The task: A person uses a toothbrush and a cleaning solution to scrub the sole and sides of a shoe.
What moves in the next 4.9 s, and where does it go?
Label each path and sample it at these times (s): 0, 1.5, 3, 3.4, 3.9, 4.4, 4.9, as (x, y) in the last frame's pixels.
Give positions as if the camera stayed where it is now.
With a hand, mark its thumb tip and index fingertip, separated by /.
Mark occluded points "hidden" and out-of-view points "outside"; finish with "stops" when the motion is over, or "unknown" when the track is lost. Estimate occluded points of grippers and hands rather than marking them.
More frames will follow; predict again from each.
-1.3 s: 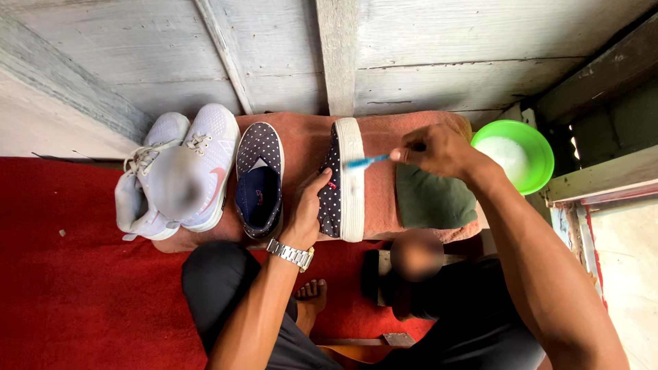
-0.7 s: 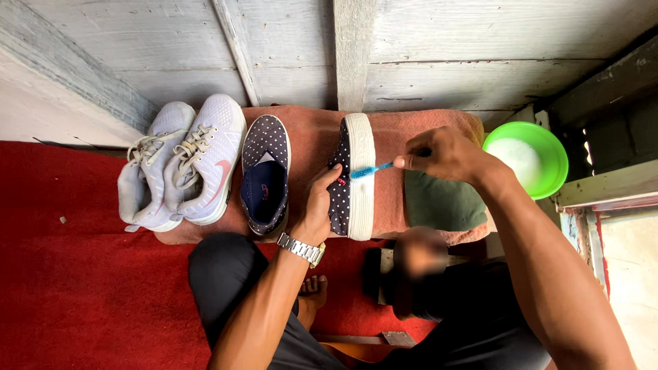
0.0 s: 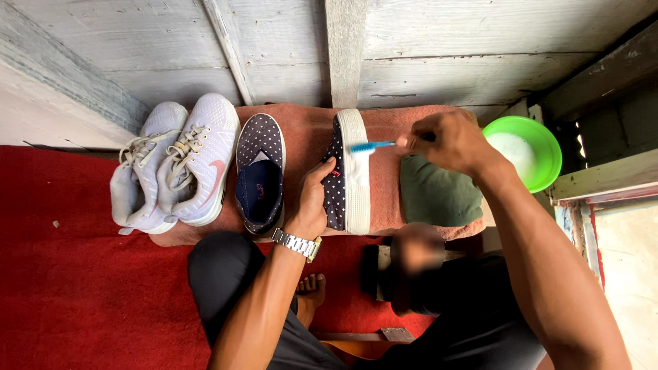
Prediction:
blue toothbrush: (387, 144) (391, 169) (388, 150) (382, 168) (387, 161) (382, 187) (388, 166)
right hand: (403, 143)/(415, 151) (398, 164)/(410, 173) (400, 138)/(426, 157) (387, 157)/(413, 171) (397, 150)/(419, 165) (383, 171)/(408, 182) (398, 154)/(417, 161)

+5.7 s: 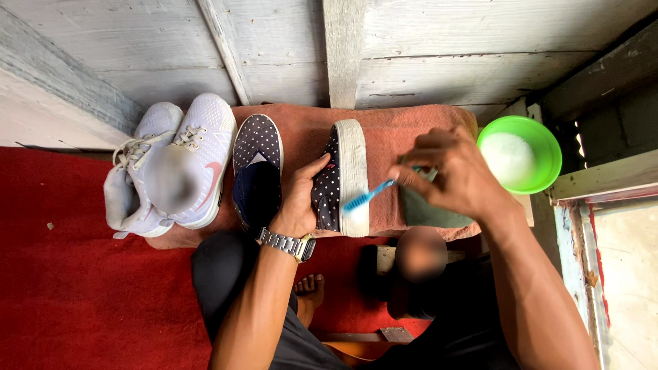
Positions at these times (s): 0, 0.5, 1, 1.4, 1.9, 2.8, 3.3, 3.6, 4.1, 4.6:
blue toothbrush: (379, 188) (383, 190) (394, 180) (393, 184) (371, 212) (392, 186) (387, 174) (391, 170) (384, 230) (384, 215)
right hand: (386, 174)/(403, 179) (393, 173)/(412, 173) (409, 154)/(428, 163) (413, 154)/(432, 167) (384, 178)/(400, 193) (409, 155)/(428, 168) (404, 151)/(427, 168) (408, 145)/(433, 164) (410, 219)/(410, 206) (421, 208)/(421, 204)

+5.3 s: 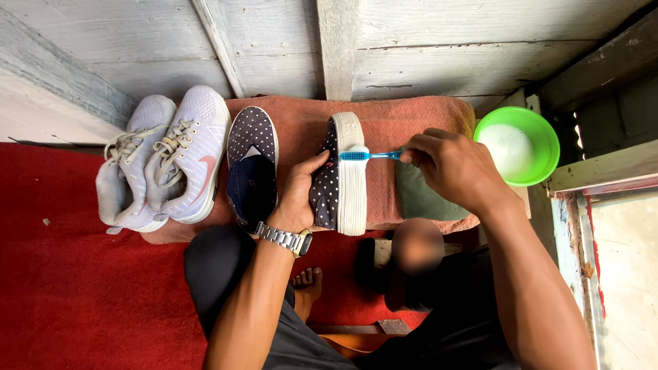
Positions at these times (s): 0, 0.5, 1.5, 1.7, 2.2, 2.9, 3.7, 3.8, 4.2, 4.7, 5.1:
blue toothbrush: (383, 155) (378, 130) (382, 129) (379, 139) (373, 120) (367, 133) (372, 137) (377, 129) (378, 141) (387, 118) (379, 125)
left hand: (334, 156)/(337, 156) (325, 170)/(332, 173) (321, 176)/(322, 174) (325, 174)/(321, 175) (322, 174)/(322, 175) (322, 173)/(329, 174) (322, 174)/(327, 174) (320, 174)/(326, 173) (323, 174)/(324, 176) (325, 174)/(329, 173) (320, 171)/(327, 170)
right hand: (409, 157)/(410, 160) (398, 130)/(406, 135) (414, 135)/(409, 149) (412, 148)/(402, 161) (397, 127)/(400, 141) (394, 127)/(393, 143) (398, 132)/(396, 145) (409, 124)/(401, 139) (399, 140)/(399, 146) (409, 122)/(408, 138) (396, 127)/(401, 146)

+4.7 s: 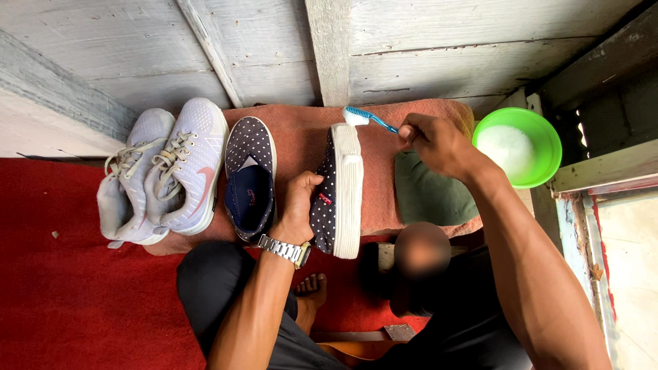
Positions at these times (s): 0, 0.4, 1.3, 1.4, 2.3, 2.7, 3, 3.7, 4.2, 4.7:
navy polka-dot slip-on shoe: (338, 192) (342, 186) (334, 177) (335, 182) (338, 186) (338, 185) (337, 184) (333, 177) (336, 177) (339, 180)
blue toothbrush: (382, 123) (373, 131) (381, 198) (377, 154) (378, 150) (376, 173) (374, 170) (372, 179) (377, 158) (382, 175)
left hand: (323, 181)/(327, 180) (318, 178)/(325, 177) (311, 171)/(316, 170) (317, 173)/(321, 174) (320, 172)/(327, 174) (320, 172)/(325, 175) (321, 171)/(328, 174) (319, 164)/(322, 168) (328, 158)/(330, 159) (331, 158)/(332, 158)
right hand: (405, 127)/(404, 143) (391, 133)/(397, 152) (395, 187)/(392, 201) (397, 156)/(396, 170) (395, 149)/(402, 154) (393, 172)/(399, 174) (392, 171)/(400, 173) (388, 175)/(391, 176) (399, 160)/(400, 165) (401, 171)/(402, 174)

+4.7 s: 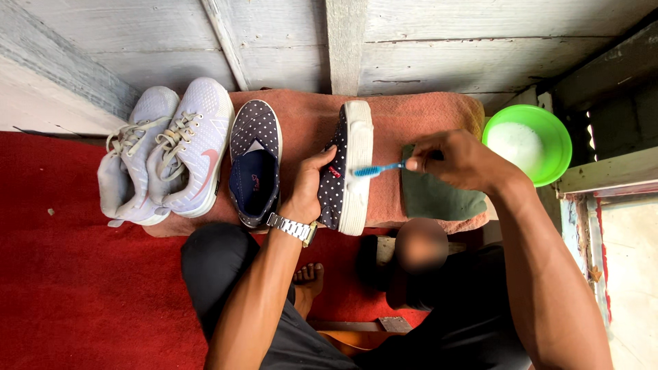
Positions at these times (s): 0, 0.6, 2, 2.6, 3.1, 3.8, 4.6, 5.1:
blue toothbrush: (392, 166) (387, 192) (379, 150) (384, 149) (390, 143) (396, 106) (395, 117) (392, 131)
left hand: (340, 147)/(341, 147) (336, 144)/(338, 144) (334, 139)/(341, 146) (332, 141)/(336, 160) (343, 148)/(340, 168) (332, 156)/(325, 169) (337, 157)/(327, 148) (337, 157)/(327, 148)
right hand: (412, 164)/(413, 167) (403, 182)/(401, 186) (396, 148)/(403, 150) (403, 144)/(409, 149) (408, 140)/(413, 145) (416, 109)/(421, 121) (416, 114)/(412, 120) (407, 134)/(409, 135)

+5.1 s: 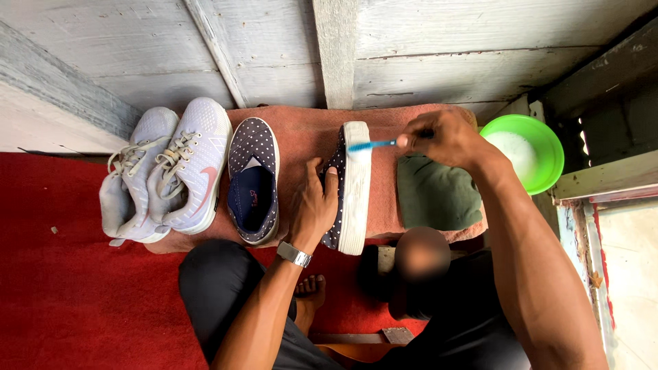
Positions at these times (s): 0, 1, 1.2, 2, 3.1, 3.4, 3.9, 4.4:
blue toothbrush: (386, 144) (387, 144) (383, 156) (382, 176) (389, 147) (382, 165) (378, 173) (379, 127)
left hand: (332, 171)/(323, 162) (332, 173)/(321, 162) (331, 170)/(321, 160) (337, 168)/(335, 148) (326, 162)/(325, 149) stops
right hand: (401, 146)/(402, 147) (405, 146)/(407, 148) (402, 157)/(404, 158) (400, 174)/(398, 174) (410, 151)/(412, 154) (402, 165)/(402, 166) (396, 171)/(397, 172) (397, 130)/(402, 132)

